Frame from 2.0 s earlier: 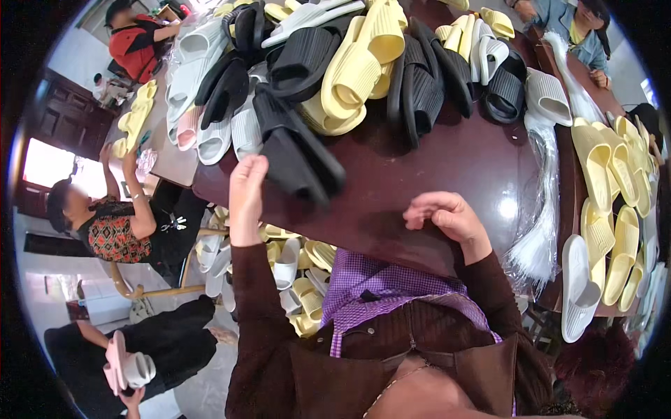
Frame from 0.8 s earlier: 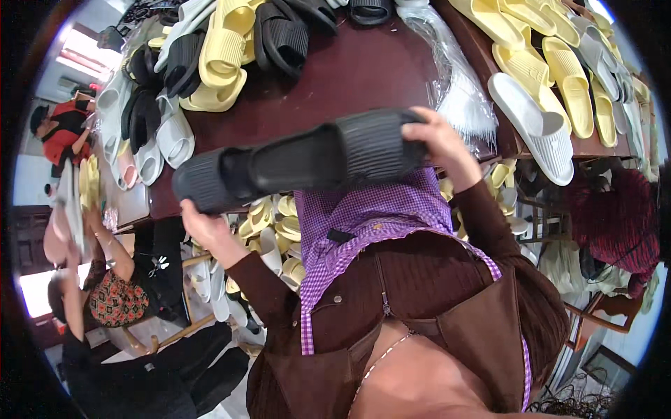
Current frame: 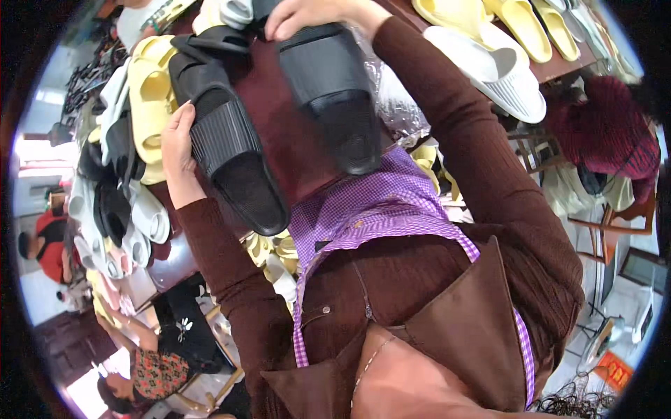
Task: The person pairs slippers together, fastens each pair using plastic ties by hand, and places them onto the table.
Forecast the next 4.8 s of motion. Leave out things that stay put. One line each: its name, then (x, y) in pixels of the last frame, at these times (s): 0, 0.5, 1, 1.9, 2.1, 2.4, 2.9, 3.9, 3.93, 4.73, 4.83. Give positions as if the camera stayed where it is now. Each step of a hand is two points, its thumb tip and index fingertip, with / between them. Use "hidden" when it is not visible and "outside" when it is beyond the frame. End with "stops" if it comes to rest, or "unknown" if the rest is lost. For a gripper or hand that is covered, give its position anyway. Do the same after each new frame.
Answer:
black ribbed slipper: (237, 162) (266, 152) stops
black ribbed slipper: (330, 94) (320, 116) stops
thin clear plastic tie: hidden hidden hidden hidden (392, 122) (379, 126) (339, 144) (273, 172) (275, 170) (322, 128) (325, 142)
left hand: (189, 107)/(193, 102) (312, 90)/(307, 82) (412, 105)/(421, 87) (402, 108)/(408, 96) (388, 118)/(392, 107) (366, 154)/(361, 146) (262, 173)/(273, 165) (183, 190)/(187, 177) (187, 185)/(192, 172) (309, 173)/(311, 167) (302, 181)/(301, 178)
right hand: (280, 35)/(272, 33) (397, 46)/(391, 36) (387, 165)/(382, 160) (382, 157)/(378, 152) (387, 150)/(383, 144) (393, 120)/(390, 110) (376, 120)/(370, 110) (340, 128)/(327, 108) (329, 142)/(316, 124) (339, 77)/(343, 85) (349, 88)/(355, 97)

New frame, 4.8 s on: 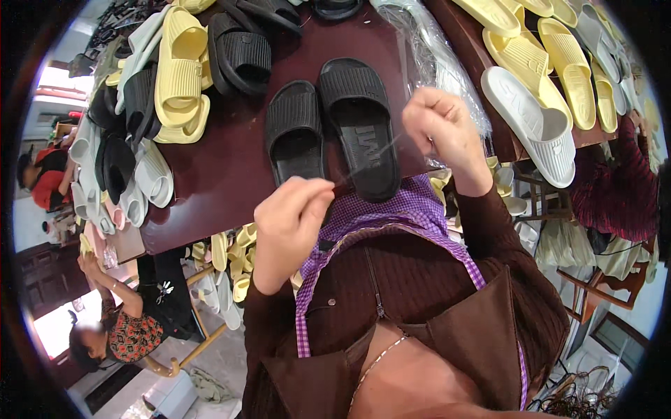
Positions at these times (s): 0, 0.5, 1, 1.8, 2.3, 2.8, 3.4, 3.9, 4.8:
thin clear plastic tie: (368, 160) (373, 175) (358, 101) (353, 141) (340, 155) (330, 144) (324, 139) (311, 68) (307, 57)
left hand: (334, 195)/(333, 190) (357, 208)/(350, 210) (356, 141)/(348, 148) (350, 183)/(346, 178) (324, 176)/(321, 176) (308, 144)/(308, 139) (307, 142)/(306, 136) (287, 100)/(286, 87) (295, 64)/(299, 65)
right hand: (406, 111)/(409, 122) (383, 141)/(394, 142) (371, 78)/(379, 78) (344, 65)/(347, 61) (346, 72)/(351, 69) (313, 63)/(311, 60) (290, 88)/(284, 88) (314, 61)/(310, 57) (318, 60)/(316, 56)

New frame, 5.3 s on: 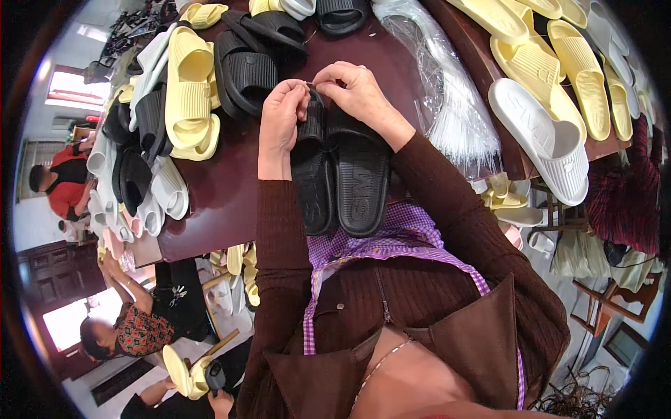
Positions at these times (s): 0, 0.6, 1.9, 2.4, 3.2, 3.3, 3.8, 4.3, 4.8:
black ribbed slipper: (313, 166) (313, 166) (313, 166) (322, 173) (558, 38) stops
black ribbed slipper: (360, 166) (360, 166) (364, 153) (383, 140) (618, 58) stops
thin clear plastic tie: (310, 84) (310, 86) (330, 95) hidden hidden hidden hidden hidden hidden
black ribbed slipper: hidden hidden (361, 40) (361, 40) (361, 40) (361, 40) (352, 42) (294, 95) (237, 197)
black ribbed slipper: hidden hidden (404, 5) (404, 5) (404, 5) (404, 4) (399, 6) (335, 19) (354, 84)
left hand: (300, 85)/(307, 86) (301, 86)/(306, 88) (262, 141)/(266, 137) (254, 144)/(263, 139) (259, 141)/(266, 137) (261, 138)/(268, 134) (263, 137)/(269, 131) (278, 143)/(279, 132) (168, 208)/(167, 194)
right hand: (321, 84)/(317, 79) (321, 84)/(316, 82) (340, 173)/(350, 160) (338, 147)/(355, 141) outside outside outside outside (369, 32)/(371, 30)

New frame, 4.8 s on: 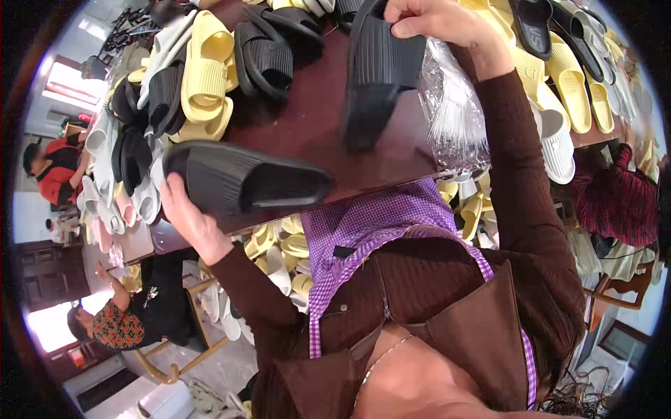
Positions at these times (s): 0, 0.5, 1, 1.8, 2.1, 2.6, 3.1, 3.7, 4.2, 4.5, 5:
black ribbed slipper: (246, 178) (323, 173) stops
black ribbed slipper: (377, 68) (365, 123) stops
nested pair of black slippers: hidden hidden hidden (300, 124) (300, 124) (288, 126) (312, 127) (354, 62) (358, 51) outside outside
light grey ribbed slipper: hidden hidden hidden (245, 168) (245, 168) (263, 215) (226, 192) (238, 162) (220, 93) (223, 84) (222, 133)
light grey ribbed slipper: hidden hidden hidden (215, 84) (215, 84) (215, 84) (215, 84) (215, 84) (215, 84) (208, 34) (202, 62)
left hand: (177, 178)/(176, 166) (277, 86)/(267, 75) (313, 168)/(306, 138) (289, 184)/(278, 166) (256, 197)/(226, 185) (259, 229)/(233, 209) (244, 231)/(216, 213) (254, 198)/(222, 180) (230, 123)/(199, 115) (229, 115)/(206, 96) (227, 171)/(204, 149)
right hand: (392, 27)/(393, 27) (360, 59)/(354, 52) (458, 150)/(455, 143) (448, 124)/(440, 114) (424, 123)/(415, 106) (312, 163)/(305, 143) (336, 129)/(334, 117) (378, 81)/(381, 73) (381, 67)/(382, 58) outside outside

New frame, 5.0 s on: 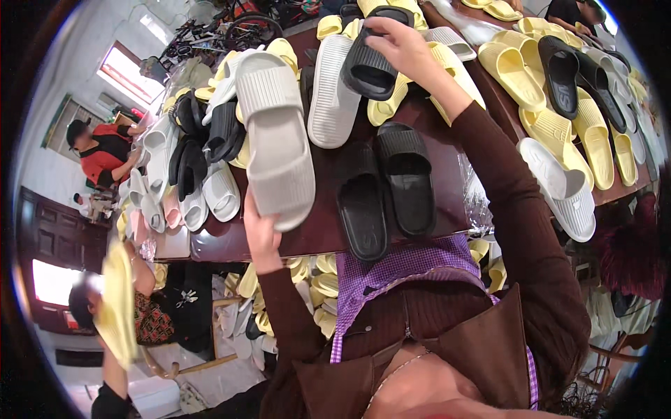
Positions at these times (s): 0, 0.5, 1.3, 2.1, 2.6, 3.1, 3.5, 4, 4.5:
light grey ribbed slipper: (280, 168) (338, 235) (276, 91) (289, 93) stops
light grey ribbed slipper: (268, 100) (342, 178) (286, 60) (294, 55) stops
thin clear plastic tie: hidden hidden hidden hidden hidden (466, 229) (435, 227) (423, 214) hidden
left hand: (278, 202)/(258, 178) (321, 267)/(306, 240) (262, 94)/(249, 76) (441, 208)/(443, 199) (479, 214)/(471, 210) (452, 242)/(449, 242) (390, 253)/(388, 250) (355, 269)/(349, 270) (289, 276)/(287, 280)
right hand: (367, 40)/(365, 19) (332, 123)/(323, 119) (466, 152)/(462, 136) (500, 205)/(503, 192) (500, 208)/(503, 199) (481, 210)/(478, 198) (467, 221)/(466, 212) (476, 177)/(473, 169) (477, 171)/(474, 164)

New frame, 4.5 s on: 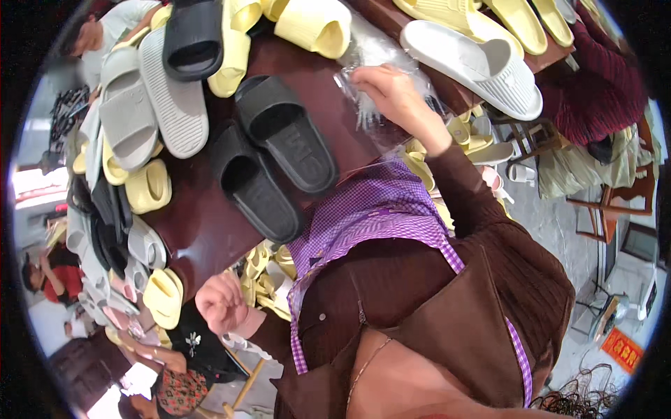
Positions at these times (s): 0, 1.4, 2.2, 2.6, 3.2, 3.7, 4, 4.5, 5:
thin clear plastic tie: hidden (312, 205) (292, 150) (272, 141) (277, 153) (274, 148) stops
left hand: (222, 304)/(226, 306) (317, 209)/(314, 204) (300, 177)/(296, 189) (273, 162)/(271, 172) (259, 163)/(256, 161) (268, 163)/(261, 169) stops
right hand: (364, 86)/(356, 80) (345, 124)/(339, 131) (298, 121)/(315, 116) (274, 69)/(288, 67) (264, 72)/(269, 68) (276, 57)/(279, 56) (272, 65)/(280, 64) (260, 83)/(258, 81) (230, 123)/(228, 126)

